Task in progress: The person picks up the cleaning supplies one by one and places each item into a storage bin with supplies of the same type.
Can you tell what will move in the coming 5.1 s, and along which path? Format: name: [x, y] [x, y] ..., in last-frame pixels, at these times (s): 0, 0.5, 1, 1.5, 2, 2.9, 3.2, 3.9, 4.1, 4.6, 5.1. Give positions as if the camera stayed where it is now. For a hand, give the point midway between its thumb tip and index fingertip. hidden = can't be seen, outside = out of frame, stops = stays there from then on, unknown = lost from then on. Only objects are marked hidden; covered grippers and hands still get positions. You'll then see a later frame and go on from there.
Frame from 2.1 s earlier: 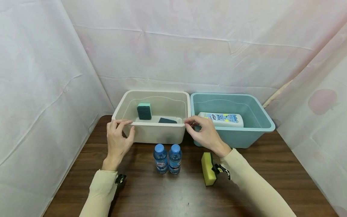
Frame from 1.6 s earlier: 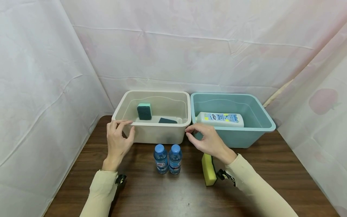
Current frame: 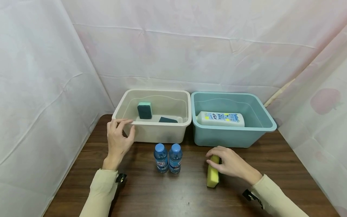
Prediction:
yellow and green sponge: [214, 171] [220, 176] [221, 177] [218, 176] [213, 172] [206, 169] [206, 168] [206, 167] [206, 167] [205, 165] [203, 162]
right hand: [207, 161] [216, 167] [218, 170] [213, 169] [209, 164] [206, 172] stops

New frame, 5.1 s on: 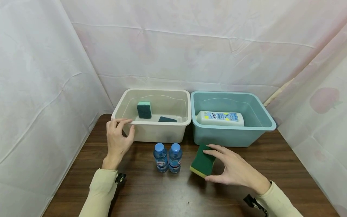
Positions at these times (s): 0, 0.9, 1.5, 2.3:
yellow and green sponge: [203, 162] [201, 157] [197, 146] [191, 132]
right hand: [204, 166] [202, 161] [199, 151] [194, 138]

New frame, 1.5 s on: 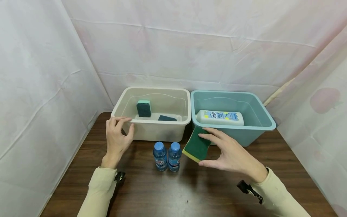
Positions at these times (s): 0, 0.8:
yellow and green sponge: [197, 145] [191, 131]
right hand: [199, 150] [194, 137]

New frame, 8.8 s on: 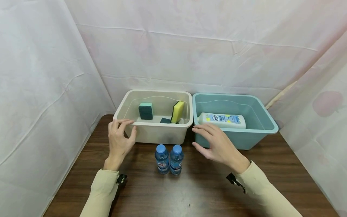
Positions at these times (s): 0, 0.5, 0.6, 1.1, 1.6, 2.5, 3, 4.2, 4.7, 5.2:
left hand: [132, 125] [132, 125] [132, 125] [132, 125] [132, 125] [132, 125] [132, 126] [138, 126] [146, 131] [154, 137]
right hand: [192, 138] [197, 141] [198, 143] [207, 145] [220, 147] [243, 141] [252, 136] [267, 128] [264, 129] [261, 132]

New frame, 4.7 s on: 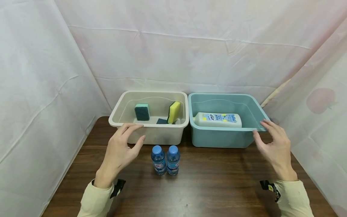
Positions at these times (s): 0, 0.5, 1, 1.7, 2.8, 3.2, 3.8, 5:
small blue water bottle: [158, 160] [158, 160] [158, 160] [159, 161] [157, 159] [153, 155] [154, 151] [159, 140]
left hand: [142, 133] [150, 139] [159, 146] [160, 152] [158, 148] [154, 145] [155, 140] [160, 125]
right hand: [259, 127] [256, 131] stops

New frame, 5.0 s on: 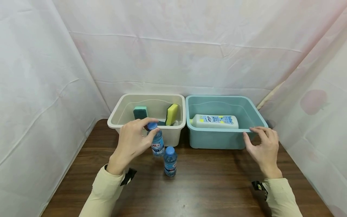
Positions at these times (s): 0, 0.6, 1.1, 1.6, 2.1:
small blue water bottle: [156, 140] [159, 137] [163, 134] [168, 131] [173, 130]
left hand: [157, 126] [160, 122] [164, 118] [167, 114] [172, 113]

